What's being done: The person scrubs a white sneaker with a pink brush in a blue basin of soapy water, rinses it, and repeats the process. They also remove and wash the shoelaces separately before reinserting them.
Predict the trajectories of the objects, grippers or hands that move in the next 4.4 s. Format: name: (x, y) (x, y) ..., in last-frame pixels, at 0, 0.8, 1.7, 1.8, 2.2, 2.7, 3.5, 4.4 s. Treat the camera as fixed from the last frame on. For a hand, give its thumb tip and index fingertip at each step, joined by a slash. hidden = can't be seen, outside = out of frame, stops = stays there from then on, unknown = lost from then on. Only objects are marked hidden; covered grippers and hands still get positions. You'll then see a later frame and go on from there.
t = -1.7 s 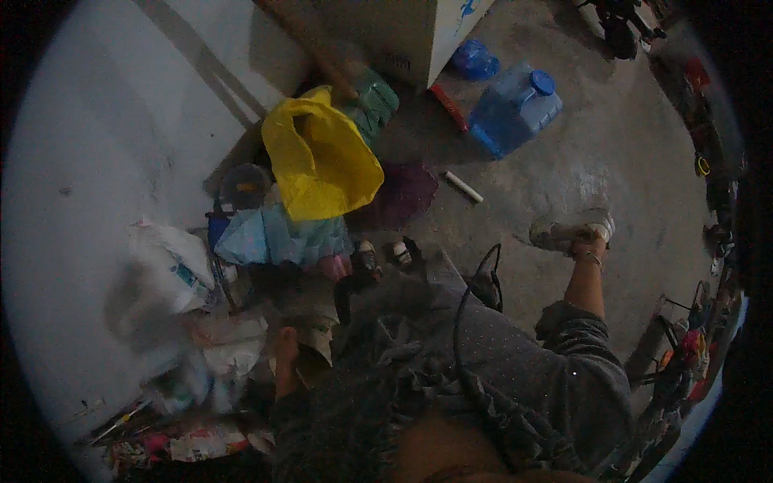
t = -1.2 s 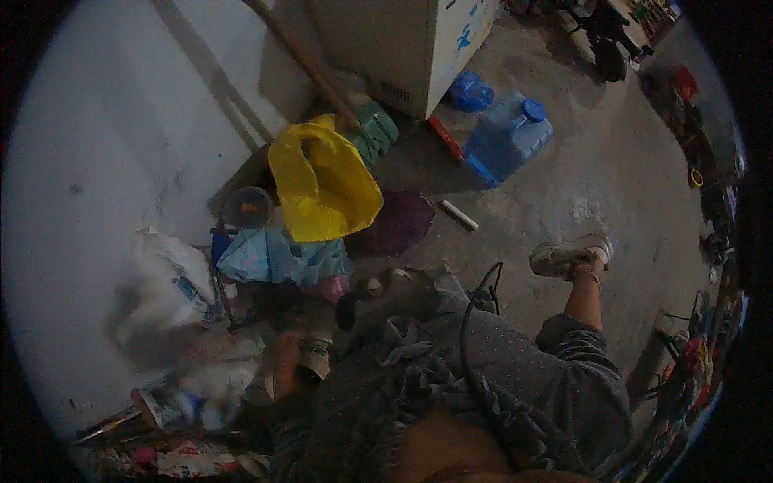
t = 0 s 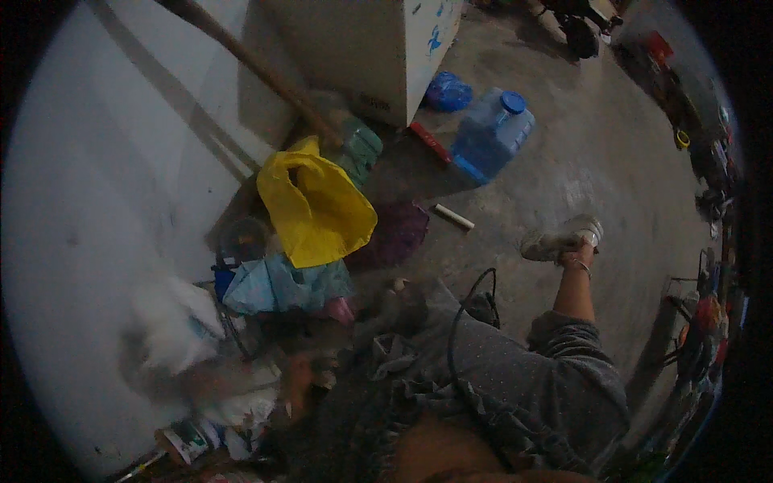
white chunky sneaker: (563, 239) (570, 320) (558, 330) (566, 329) (595, 308) (644, 271) (684, 242) (710, 225)
left hand: (302, 361)/(304, 363) (344, 229)/(343, 231) (490, 125)/(484, 124) (512, 114)/(507, 113) (590, 128)/(586, 128) (584, 97)/(577, 96) (633, 104)/(629, 103) (687, 147)/(684, 147)
right hand: (584, 236)/(576, 232) (590, 328)/(586, 330) (564, 345)/(558, 343) (572, 346)/(567, 345) (603, 319)/(592, 325) (651, 280)/(644, 284) (691, 249)/(688, 251) (716, 229)/(714, 232)

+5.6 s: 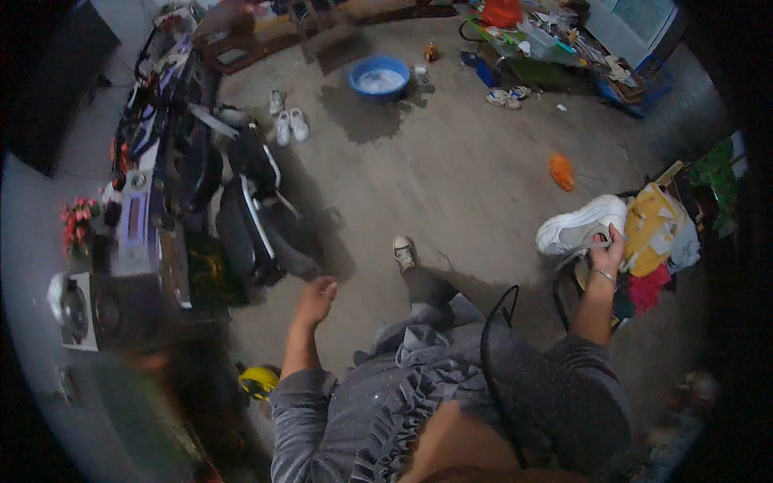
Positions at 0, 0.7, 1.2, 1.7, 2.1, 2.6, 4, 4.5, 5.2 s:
white chunky sneaker: (581, 226) (479, 79) (471, 58) (444, 27) (439, 16) (420, 15) (381, 52) (374, 63) (379, 55)
pink scrub brush: hidden hidden hidden hidden hidden hidden hidden (397, 79) (383, 49)
left hand: (333, 286)/(331, 282) (264, 217)/(264, 218) (281, 56)/(281, 59) (281, 51)/(283, 50) (336, 13)/(336, 16) (391, 2)/(396, 3) (391, 67)/(401, 70) (394, 81)/(405, 84) (386, 46)/(394, 50)
right hand: (612, 223)/(607, 222) (502, 72)/(505, 76) (488, 48)/(490, 53) (457, 23)/(461, 26) (449, 9)/(452, 16) (418, 10)/(424, 14) (377, 50)/(381, 55) (369, 62)/(373, 67) (377, 52)/(382, 56)

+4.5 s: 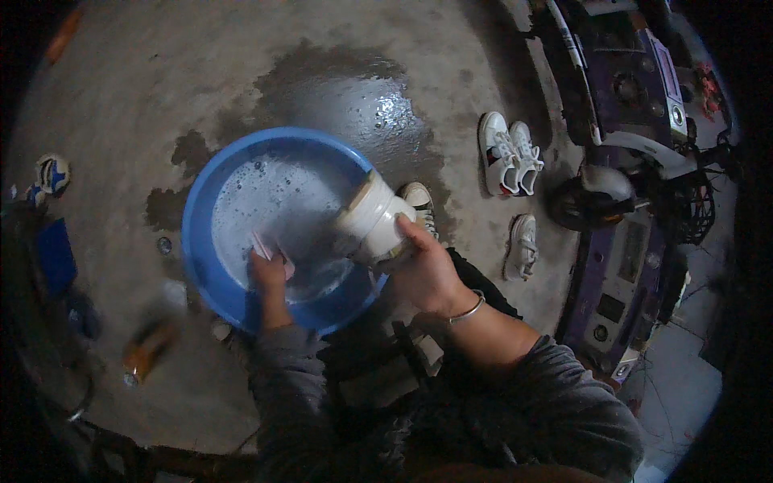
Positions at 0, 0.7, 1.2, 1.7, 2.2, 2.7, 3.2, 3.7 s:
white chunky sneaker: (374, 225) (367, 234) (360, 248) (359, 286) (370, 290) (381, 287) (407, 270) (407, 255)
pink scrub brush: (272, 256) (337, 273) (340, 302) (341, 280) (357, 318) (328, 353) (319, 357) (318, 337)
left hand: (281, 250)/(255, 241) (321, 294)/(295, 252) (355, 314)/(312, 281) (345, 304)/(301, 247) (371, 332)/(321, 294) (353, 357)/(313, 333) (329, 363)/(304, 337) (333, 350)/(279, 335)
right hand: (405, 216)/(381, 212) (379, 243)/(349, 236) (366, 271)/(344, 249) (358, 256)/(320, 247) (385, 248)/(346, 244) (417, 239)/(372, 233) (473, 202)/(425, 191) (473, 199)/(425, 191)

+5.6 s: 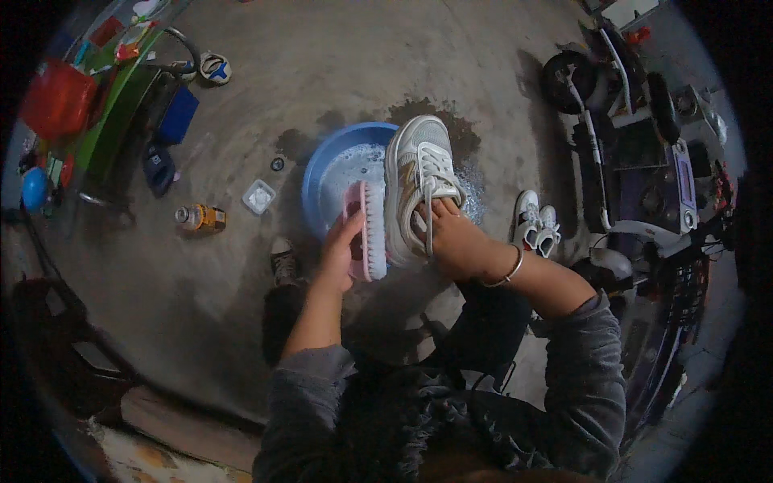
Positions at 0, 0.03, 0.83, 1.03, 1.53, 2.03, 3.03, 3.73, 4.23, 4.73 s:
white chunky sneaker: (420, 181) (420, 182) (374, 145) (382, 136) (426, 174) (436, 187) (434, 196) (447, 185) (391, 193) (360, 189)
pink scrub brush: (366, 229) (366, 233) (350, 227) (346, 223) (366, 220) (415, 149) (401, 152) (409, 189) (352, 170) (321, 165)
left hand: (358, 217)/(370, 209) (359, 217)/(372, 209) (334, 219)/(349, 192) (337, 220)/(346, 185) (380, 232)/(341, 177) (424, 172)/(425, 138) (409, 174)/(413, 142) (420, 213)/(417, 168) (365, 183)/(353, 143) (331, 186)/(331, 151)
right hand: (431, 250)/(420, 231) (431, 251)/(420, 232) (442, 174)/(432, 198) (449, 182)/(418, 180) (448, 198)/(433, 181) (452, 197)/(426, 193) (452, 183)/(426, 178) (471, 180)/(434, 173) (480, 175)/(451, 169) (398, 225)/(402, 222)

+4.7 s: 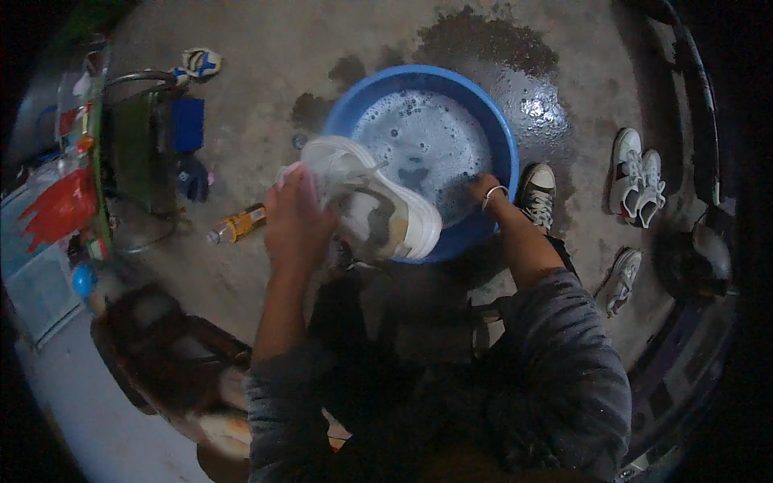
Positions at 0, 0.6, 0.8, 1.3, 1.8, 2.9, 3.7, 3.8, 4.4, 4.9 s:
white chunky sneaker: (366, 199) (352, 209) (357, 226) (394, 315) (484, 192) (448, 229) (477, 194) (471, 195) (520, 178) (501, 164)
pink scrub brush: (300, 187) (279, 210) (270, 232) (284, 366) (356, 355) (417, 343) (429, 320) (437, 331) (460, 287) (473, 291)
left hand: (325, 207)/(307, 163) (303, 236)/(278, 192) (299, 256)/(267, 211) (317, 367)/(264, 366) (359, 371)/(353, 338) (422, 355)/(425, 317) (429, 346)/(437, 298) (442, 351)/(440, 292) (454, 320)/(477, 289) (462, 331)/(493, 301)
right hand: (461, 184)/(468, 176) (438, 178)/(447, 154) (446, 168)/(455, 170) (466, 282)/(422, 279) (508, 245)/(466, 217) (497, 294)/(473, 206) (516, 257)/(490, 216) (515, 252)/(494, 215) (544, 195)/(503, 170) (516, 214)/(494, 181)

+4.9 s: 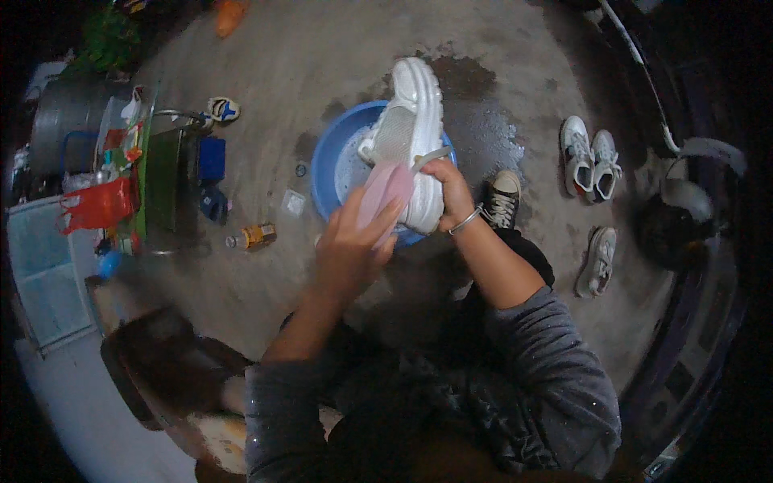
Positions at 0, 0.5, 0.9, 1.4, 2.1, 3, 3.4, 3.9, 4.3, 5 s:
white chunky sneaker: (408, 139) (409, 140) (406, 131) (372, 207) (397, 204) (478, 168) (464, 171) (445, 168) (442, 170) (411, 162)
pink scrub brush: (384, 203) (308, 219) (384, 242) (354, 284) (327, 209) (281, 224) (293, 211) (290, 204) (297, 200) (353, 197)
left hand: (388, 242)/(395, 205) (304, 245)/(286, 176) (366, 286)/(376, 207) (323, 317)/(351, 254) (312, 224)/(319, 162) (286, 228)/(272, 219) (299, 220)/(287, 206) (298, 213)/(285, 197) (304, 207)/(293, 192) (347, 228)/(332, 180)
right hand: (422, 167)/(411, 154) (428, 166)/(410, 153) (422, 170)/(402, 161) (472, 152)/(471, 138) (400, 196)/(408, 187) (502, 137)/(500, 136) (478, 134)/(478, 133) (458, 133)/(457, 134) (452, 146)/(458, 140) (433, 144)/(422, 156)

